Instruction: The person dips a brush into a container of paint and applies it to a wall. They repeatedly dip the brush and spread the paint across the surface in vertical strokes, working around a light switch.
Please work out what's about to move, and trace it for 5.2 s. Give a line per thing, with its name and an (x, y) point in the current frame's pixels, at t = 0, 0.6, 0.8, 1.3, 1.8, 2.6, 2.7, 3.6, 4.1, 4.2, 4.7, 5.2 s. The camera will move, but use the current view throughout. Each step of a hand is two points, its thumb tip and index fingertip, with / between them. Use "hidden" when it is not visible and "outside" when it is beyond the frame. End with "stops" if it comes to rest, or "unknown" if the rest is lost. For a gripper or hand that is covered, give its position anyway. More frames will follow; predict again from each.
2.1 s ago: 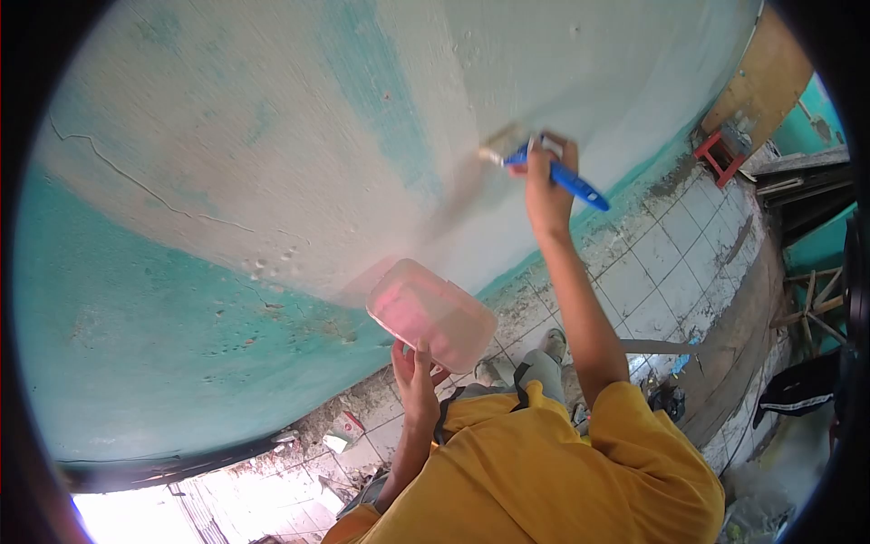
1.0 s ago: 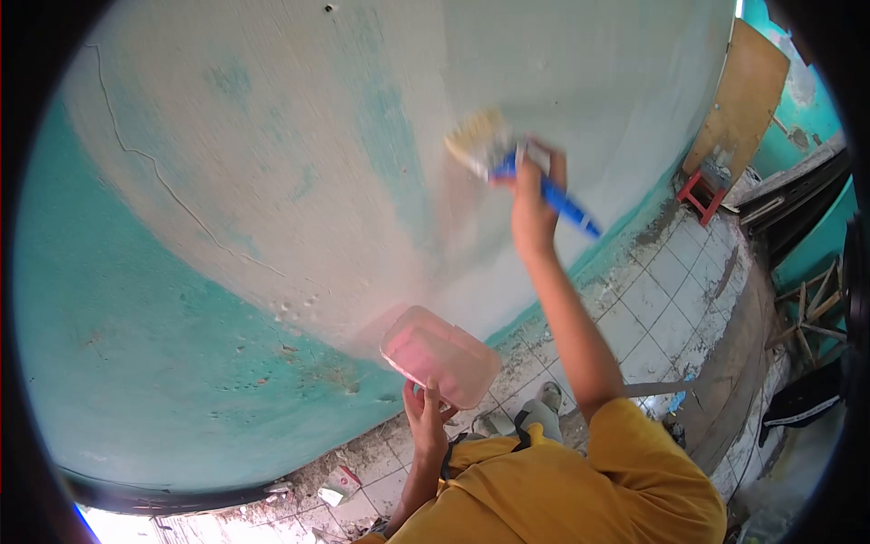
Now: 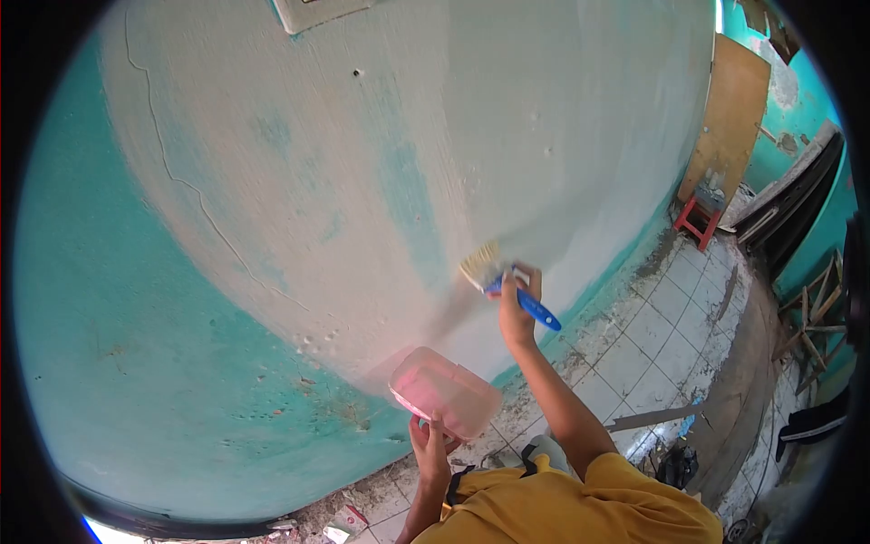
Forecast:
blue-handled paintbrush: (506, 286) (488, 191) (497, 310) (493, 215) (497, 314) (494, 287) (493, 241) (489, 254) (490, 265) (485, 232) (498, 348) (487, 394)
pink plastic paint container: (444, 393) (444, 399) (439, 402) (437, 403) (436, 399) (427, 399) (426, 400) (433, 400) stops
left hand: (435, 412)/(426, 408) (432, 419)/(425, 413) (428, 422)/(420, 417) (427, 422)/(420, 416) (426, 418)/(418, 414) (418, 419)/(411, 414) (417, 419)/(410, 413) (421, 419)/(415, 413) (422, 421)/(415, 415) (423, 422)/(416, 416) (422, 425)/(412, 420) (436, 422)/(414, 413)
right hand: (506, 273)/(512, 265) (486, 175)/(495, 157) (496, 300)/(504, 291) (485, 202)/(498, 183) (491, 301)/(500, 294) (484, 268)/(495, 258) (483, 225)/(496, 214) (493, 246)/(501, 228) (479, 246)/(491, 234) (478, 218)/(492, 199) (493, 338)/(500, 329) (469, 397)/(468, 387)

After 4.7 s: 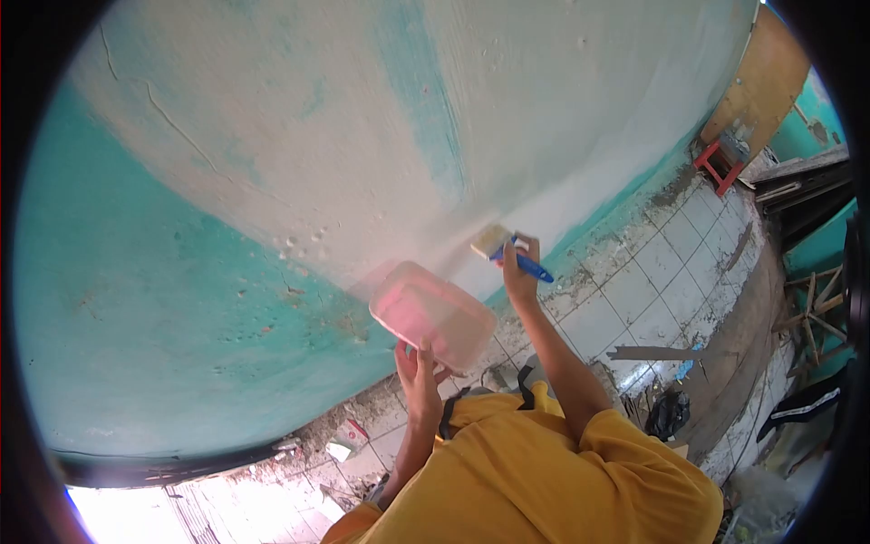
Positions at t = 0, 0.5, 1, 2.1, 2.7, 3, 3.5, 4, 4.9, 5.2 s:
blue-handled paintbrush: (511, 254) (501, 307) (505, 307) (553, 8) (491, 77) outside outside (479, 207) (434, 49) (430, 78)
pink plastic paint container: (432, 316) (439, 311) (440, 315) (468, 299) (490, 310) (489, 314) (471, 328) (465, 339) stops
left hand: (423, 340)/(412, 332) (440, 337)/(415, 325) (439, 340)/(414, 328) (463, 326)/(438, 317) (495, 338)/(465, 334) (493, 340)/(464, 338) (472, 358)/(446, 350) (465, 369)/(442, 360) stops
right hand: (506, 243)/(514, 234) (479, 310)/(478, 297) (489, 304)/(483, 284) (538, 8)/outside (487, 85)/(459, 66) outside outside (480, 210)/(454, 200) (432, 60)/(393, 36) (433, 75)/(385, 41)

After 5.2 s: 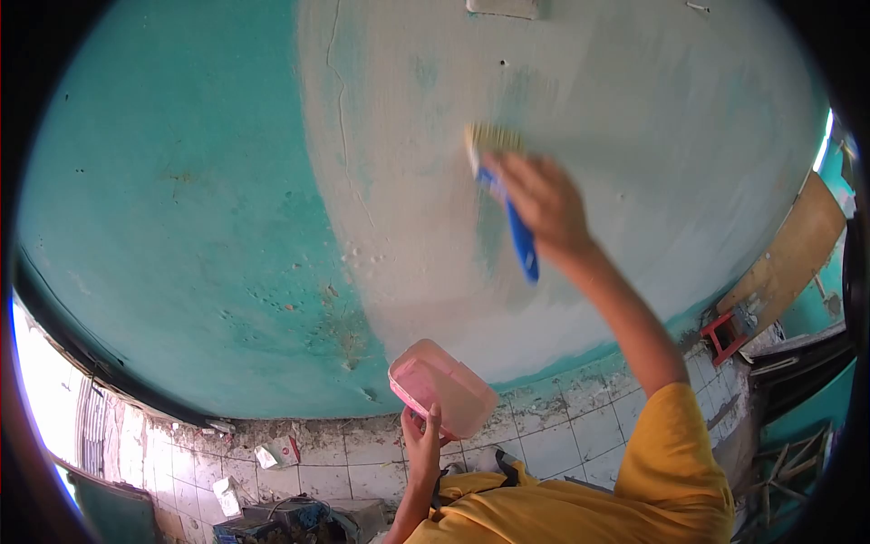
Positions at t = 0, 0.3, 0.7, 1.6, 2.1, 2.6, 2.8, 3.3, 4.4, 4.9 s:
blue-handled paintbrush: (506, 192) (481, 332) (508, 253) (548, 202) (632, 16) (607, 104) (646, 3) (605, 86) (588, 129) (626, 6)
pink plastic paint container: (443, 389) (438, 389) (440, 391) (443, 386) (457, 383) (460, 384) (461, 385) (458, 386) (466, 387) (465, 384)
left hand: (434, 408)/(416, 400) (428, 405)/(414, 399) (430, 408)/(418, 403) (435, 405)/(418, 397) (448, 401)/(429, 393) (451, 401)/(432, 394) (450, 400)/(433, 394) (447, 402)/(432, 396) (454, 403)/(438, 397) (454, 401)/(436, 394)
right hand: (508, 190)/(492, 158) (483, 327)/(472, 313) (502, 252)/(501, 229) (546, 204)/(535, 176) (617, 15)/outside (596, 109)/(585, 93) (630, 5)/outside (597, 89)/(582, 77) (577, 129)/(568, 106) (614, 4)/outside

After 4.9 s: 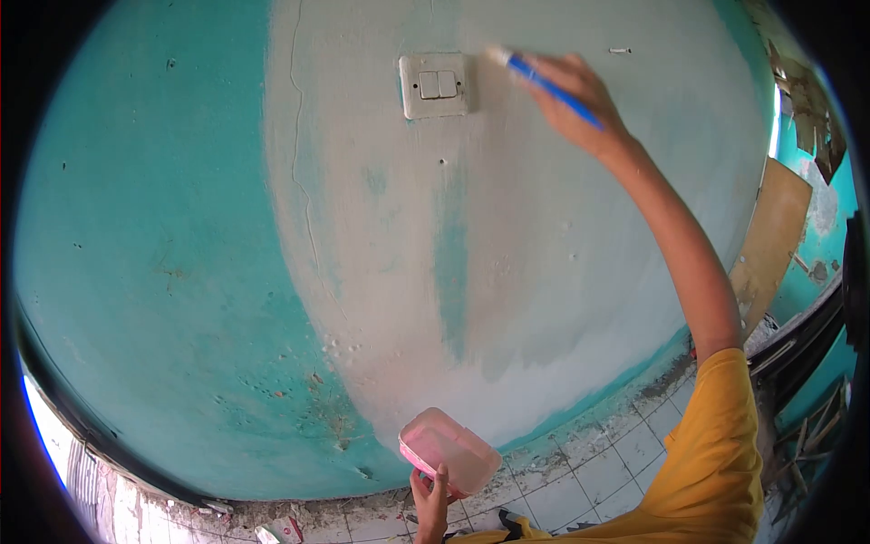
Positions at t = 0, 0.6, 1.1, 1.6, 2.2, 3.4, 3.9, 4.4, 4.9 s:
blue-handled paintbrush: (541, 83) (554, 66) (538, 157) (500, 291) (500, 310) (500, 403) (476, 455) (507, 444) (520, 419)
pink plastic paint container: (450, 452) (445, 452) (448, 452) (440, 452) (437, 459) (426, 456) (432, 456) (437, 453) (441, 453)
left hand: (441, 468)/(425, 464) (438, 467)/(421, 464) (438, 467)/(423, 465) (433, 468)/(417, 466) (430, 474)/(416, 473) (420, 473)/(404, 470) (442, 475)/(411, 467) stops
right hand: (530, 83)/(516, 63) (540, 67)/(529, 51) (525, 162)/(510, 150) (492, 292)/(484, 268) (497, 309)/(488, 288) (484, 399)/(484, 387) (465, 456)/(464, 444) (487, 440)/(487, 424) (504, 411)/(503, 399)

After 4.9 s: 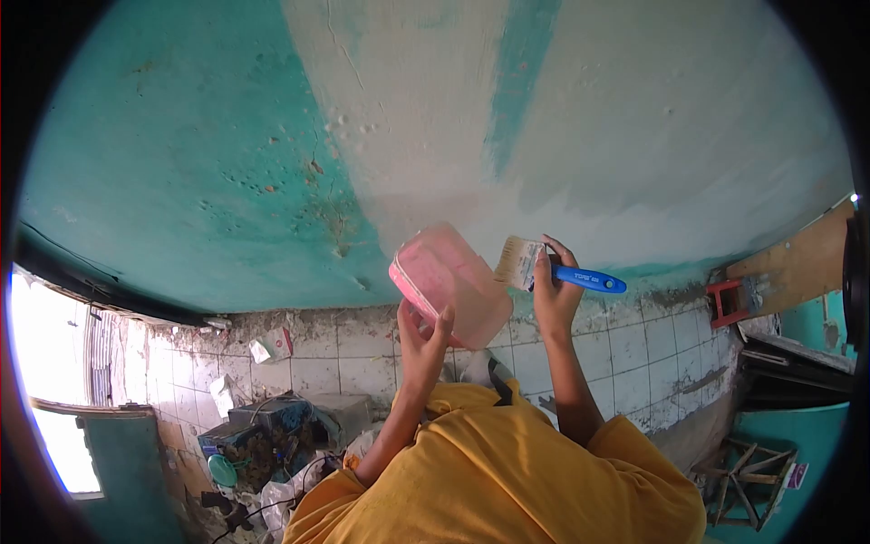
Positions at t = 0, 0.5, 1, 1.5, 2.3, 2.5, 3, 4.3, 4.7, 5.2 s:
blue-handled paintbrush: (556, 272) (571, 89) (476, 167) (498, 41) (460, 113) (463, 81) (444, 123) (434, 66) outside (443, 201)
pink plastic paint container: (450, 286) (443, 286) (430, 286) (430, 289) (430, 287) (429, 288) (421, 292) (418, 286) (423, 289) (404, 292)
left hand: (445, 309)/(417, 292) (436, 311)/(409, 296) (421, 311)/(398, 297) (420, 313)/(399, 299) (419, 312)/(400, 297) (417, 313)/(398, 298) (411, 316)/(392, 303) (405, 310)/(393, 299) (409, 310)/(398, 300) (390, 314)/(384, 303)
right hand: (540, 255)/(542, 239) (548, 82)/(557, 45) (479, 173)/(460, 149) (512, 39)/outside (475, 114)/(443, 81) (468, 90)/(446, 65) (457, 128)/(427, 99) (457, 67)/(415, 26) outside (449, 210)/(429, 186)

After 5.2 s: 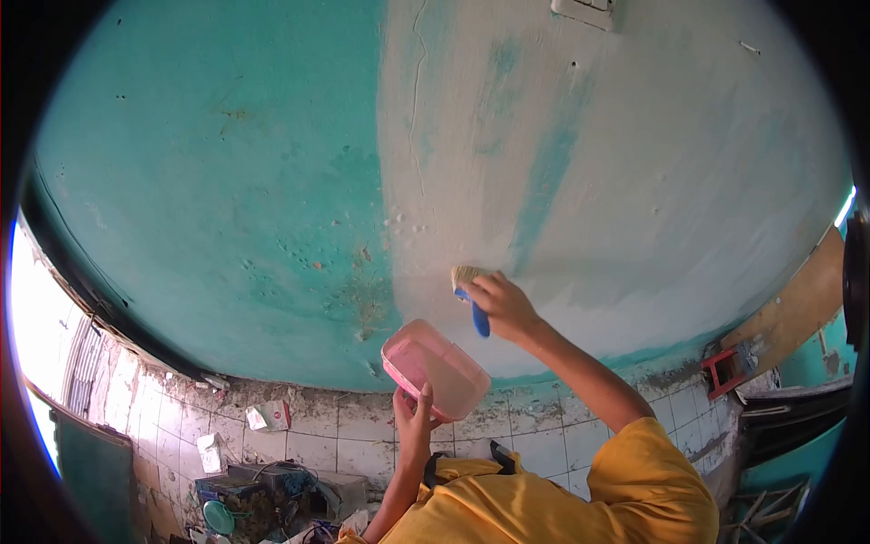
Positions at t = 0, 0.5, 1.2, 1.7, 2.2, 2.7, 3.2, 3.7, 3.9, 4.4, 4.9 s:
blue-handled paintbrush: (473, 295) (498, 267) (499, 290) (526, 240) (502, 280) (486, 324) (500, 369) (532, 360) (549, 345) (562, 314) (490, 185)
pink plastic paint container: (435, 370) (433, 373) (444, 374) (439, 373) (433, 374) (435, 371) (446, 368) (457, 365) (467, 361) (477, 361) (432, 352)
left hand: (425, 386)/(413, 380) (424, 389)/(411, 385) (431, 389)/(422, 385) (428, 387)/(418, 383) (424, 388)/(411, 384) (425, 386)/(413, 381) (449, 391)/(420, 379) (460, 385)/(428, 376) (464, 380)/(437, 372) (473, 377)/(447, 373) (422, 371)/(403, 363)
right hand: (477, 303)/(463, 281) (503, 265)/(490, 240) (501, 288)/(491, 265) (517, 239)/(513, 214) (499, 282)/(492, 260) (483, 328)/(480, 311) (483, 369)/(484, 354) (513, 353)/(514, 338) (529, 338)/(530, 322) (549, 304)/(549, 292) (494, 180)/(483, 148)

